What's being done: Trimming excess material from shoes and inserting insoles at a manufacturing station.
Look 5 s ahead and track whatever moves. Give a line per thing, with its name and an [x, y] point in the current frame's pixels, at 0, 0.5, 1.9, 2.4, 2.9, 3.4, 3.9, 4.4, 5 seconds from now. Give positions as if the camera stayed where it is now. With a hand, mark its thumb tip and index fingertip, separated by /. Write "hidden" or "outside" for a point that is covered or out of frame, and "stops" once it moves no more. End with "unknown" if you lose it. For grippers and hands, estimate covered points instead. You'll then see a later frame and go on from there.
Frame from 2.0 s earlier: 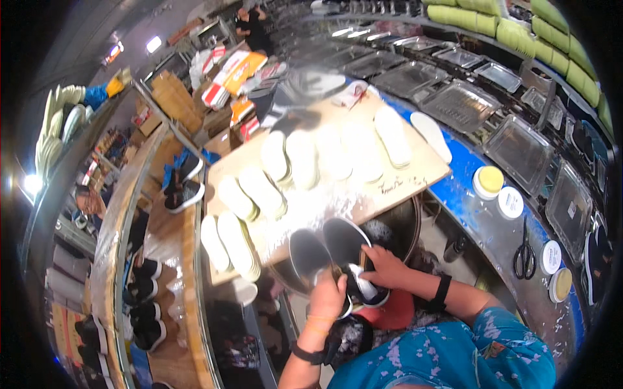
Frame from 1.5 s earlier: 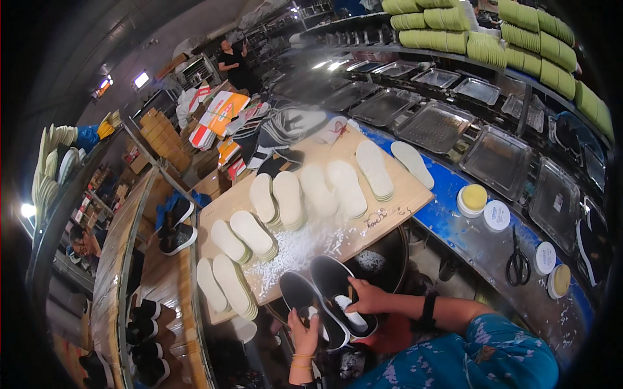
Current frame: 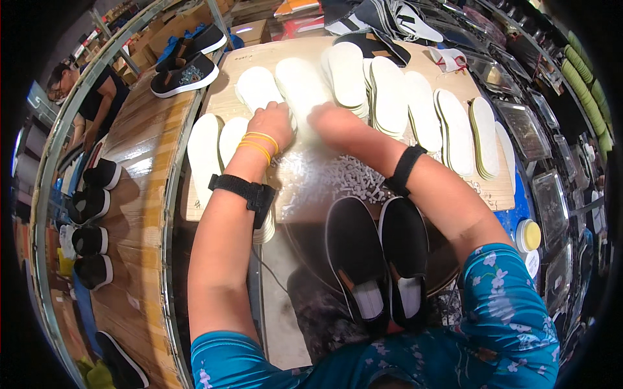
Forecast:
white and green insole: [259, 95] [253, 147] [238, 195] [251, 86] [263, 101] stops
white and green insole: [302, 95] [457, 120] [492, 158] [304, 79] [304, 95] stops
white and green insole: [234, 141] [234, 141] [234, 141] [234, 141] [234, 141] [247, 165] [273, 122] [488, 201] [449, 245]
left hand: [287, 123]/[279, 116] [176, 195]/[186, 178] [199, 293]/[194, 253] [265, 103]/[263, 87] [213, 190]/[206, 162] [221, 202]/[215, 180] [184, 189]/[182, 174] [230, 198]/[208, 178] [209, 190]/[209, 178]
right hand: [321, 129]/[320, 126] [527, 155]/[524, 130] [525, 200]/[530, 175] [319, 89]/[304, 84] [264, 211]/[252, 184] [258, 226]/[257, 219] [362, 164]/[358, 153] [544, 253]/[540, 244] [521, 276]/[516, 269]

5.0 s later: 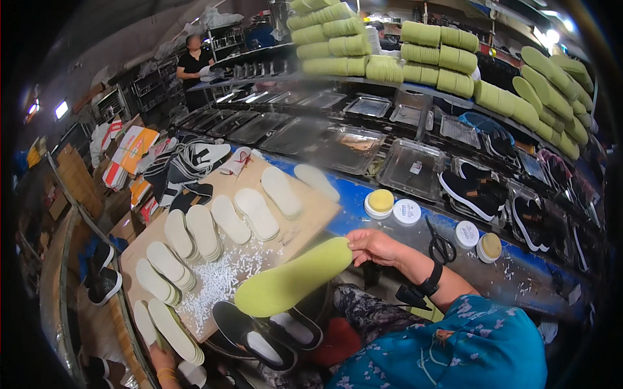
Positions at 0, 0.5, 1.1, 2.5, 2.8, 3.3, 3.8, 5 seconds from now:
black slip-on shoe: [253, 337] [253, 337] [253, 337] [233, 320] [234, 322] [231, 319] [239, 331] hidden
black slip-on shoe: [295, 329] [295, 329] [295, 329] [266, 303] [269, 305] [267, 305] [268, 314] hidden
white and green insole: [147, 326] [182, 375] [277, 364] [241, 330] [242, 328] [244, 333] [246, 337] hidden
white and green insole: [294, 277] [317, 292] [302, 364] [276, 318] [267, 321] [268, 329] [269, 338] hidden
left hand: [162, 347]/[157, 341] outside outside/[296, 381] [254, 345]/[254, 343] [257, 348]/[254, 345] [250, 351]/[243, 320] [286, 326]/[271, 343] unknown
right hand: [349, 242]/[342, 243] [358, 239]/[347, 236] [338, 368]/[325, 370] [307, 325]/[305, 324] [310, 323]/[301, 324] [294, 327]/[284, 319] [286, 320]/[281, 297] [315, 290]/[315, 286]

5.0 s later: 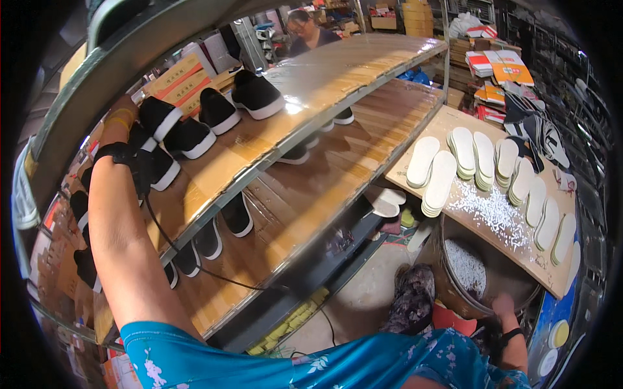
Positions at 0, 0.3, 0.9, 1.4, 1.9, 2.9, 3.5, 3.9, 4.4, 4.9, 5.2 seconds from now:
black slip-on shoe: [151, 163] [158, 117] hidden hidden hidden hidden hidden hidden hidden hidden hidden
black slip-on shoe: hidden hidden hidden hidden hidden [468, 253] [510, 284] [496, 281] [485, 267] [450, 264] [456, 274]
black slip-on shoe: hidden hidden hidden hidden hidden [498, 256] [498, 268] [493, 258] [489, 236] [428, 253] [438, 265]
black scissors: outside outside outside outside outside outside outside outside outside [508, 278] [500, 279]
left hand: [133, 100]/[126, 97] [272, 96]/[271, 69] [246, 92]/[240, 81] [489, 264]/[501, 253] [466, 297]/[463, 293] [457, 253]/[465, 261] [497, 273]/[492, 273] [494, 283]/[483, 264] [474, 261]/[473, 262] [429, 269]/[432, 273] [434, 276]/[437, 280]
right hand: [496, 300]/[497, 300] [490, 302]/[493, 299] [484, 303]/[485, 303] [514, 308]/[516, 298] unknown

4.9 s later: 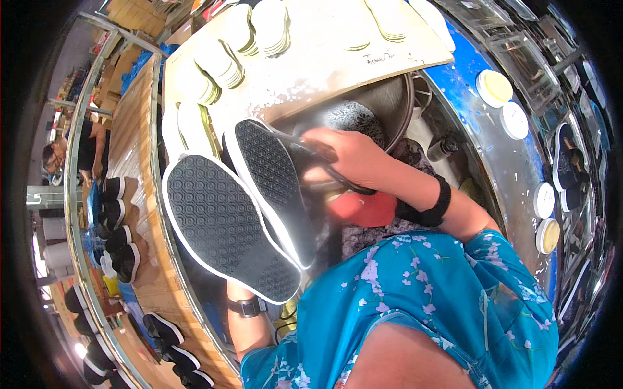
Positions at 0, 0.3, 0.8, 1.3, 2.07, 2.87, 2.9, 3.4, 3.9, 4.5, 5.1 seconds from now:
black slip-on shoe: [273, 190] [288, 189] [315, 202] [286, 166] [320, 130] [320, 127] [320, 127] [320, 127] [320, 127] [320, 127] [314, 125]
black slip-on shoe: [230, 228] [251, 222] [277, 197] [233, 191] [278, 149] [278, 152] [278, 152] [278, 152] [278, 152] [278, 152] [273, 147]
white and green insole: [309, 18] [309, 18] [309, 18] [309, 18] [309, 18] [305, 12] [305, 12] outside [220, 237] [292, 181] [278, 151]
white and green insole: [347, 18] [347, 18] [347, 18] [347, 18] [347, 18] [342, 14] [343, 14] outside [413, 121] [332, 164] [324, 133]
black scissors: [316, 158] [319, 159] [329, 149] [525, 180] [521, 189] stops
left hand: [249, 233]/[257, 230] [260, 233]/[267, 231] [276, 225]/[283, 223] [258, 203]/[264, 199] [302, 167]/[294, 156] [325, 43]/[319, 37] [323, 44]/[319, 38] outside [160, 257]/[172, 250] [304, 215]/[304, 191] [286, 182]/[283, 182]
right hand: [310, 179]/[310, 142] [317, 168]/[313, 142] [326, 170]/[330, 144] [524, 179]/[530, 173] [339, 173]/[327, 143] [357, 50]/[357, 46] [358, 51]/[358, 48] outside [471, 85]/[454, 65] [361, 210]/[342, 203] [349, 163]/[343, 161]

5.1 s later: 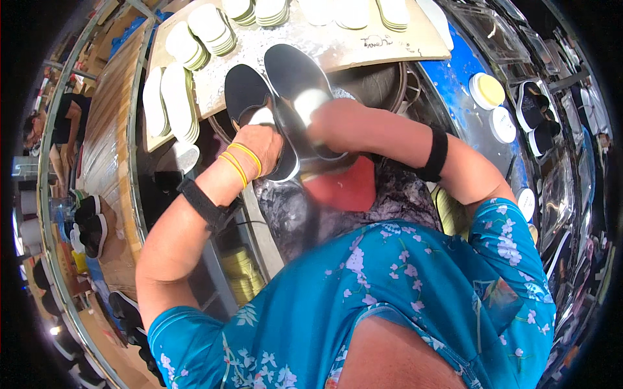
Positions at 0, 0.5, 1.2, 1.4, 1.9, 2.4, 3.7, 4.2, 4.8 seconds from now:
black slip-on shoe: [302, 95] [301, 94] [119, 76] [101, 73] hidden hidden hidden hidden hidden
black slip-on shoe: [256, 115] [256, 115] [111, 115] [93, 94] hidden hidden hidden hidden hidden
white and green insole: [261, 119] [271, 153] hidden hidden hidden hidden hidden hidden hidden
white and green insole: [311, 105] [291, 106] [105, 79] hidden hidden hidden hidden hidden hidden
pair of black slip-on shoes: [91, 226] [91, 226] [91, 226] [91, 226] [96, 223] [82, 175] hidden hidden hidden
left hand: [265, 152]/[262, 153] [296, 113]/[283, 127] [98, 94]/[95, 100] [87, 96]/[84, 101] [81, 215]/[77, 226] [78, 164]/[70, 175] [326, 133]/[318, 130] [305, 125]/[289, 117] [314, 129]/[298, 119]
right hand: [334, 138]/[327, 135] [314, 152]/[310, 149] [340, 156]/[336, 151] [345, 157]/[345, 154] [349, 151]/[350, 149] [340, 156]/[344, 152] [443, 296]/[442, 298] [445, 301]/[447, 301] [448, 296]/[449, 297]

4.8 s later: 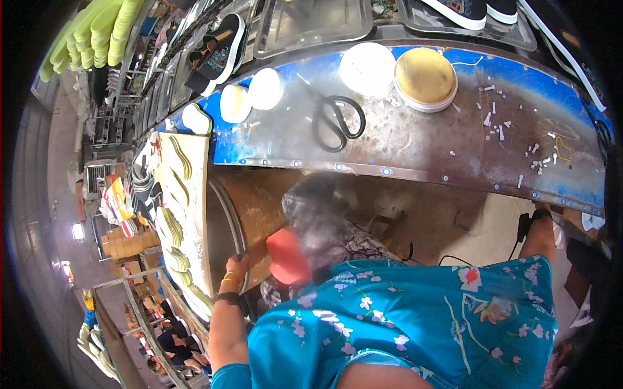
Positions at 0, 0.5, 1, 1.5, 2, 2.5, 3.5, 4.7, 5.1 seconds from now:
rubber-banded bundle of insoles: hidden hidden hidden hidden [424, 192] [257, 196] [217, 276] [173, 297] [168, 284]
small stack of insoles: hidden hidden hidden hidden hidden hidden hidden [155, 217] [142, 242]
left hand: [248, 255]/[242, 257] [249, 256]/[243, 259] [250, 255]/[245, 257] [252, 255]/[246, 258] [257, 252]/[252, 257] [227, 266]/[218, 248] [229, 276]/[211, 284] [174, 308]/[174, 306] [175, 294]/[169, 296]
right hand: [533, 185]/[536, 183] [535, 178]/[538, 175] [535, 175]/[539, 170] [535, 196]/[540, 190] [473, 217]/[473, 209] [294, 219]/[295, 209] [237, 274]/[216, 258] [165, 210]/[168, 202] [179, 288]/[176, 270]

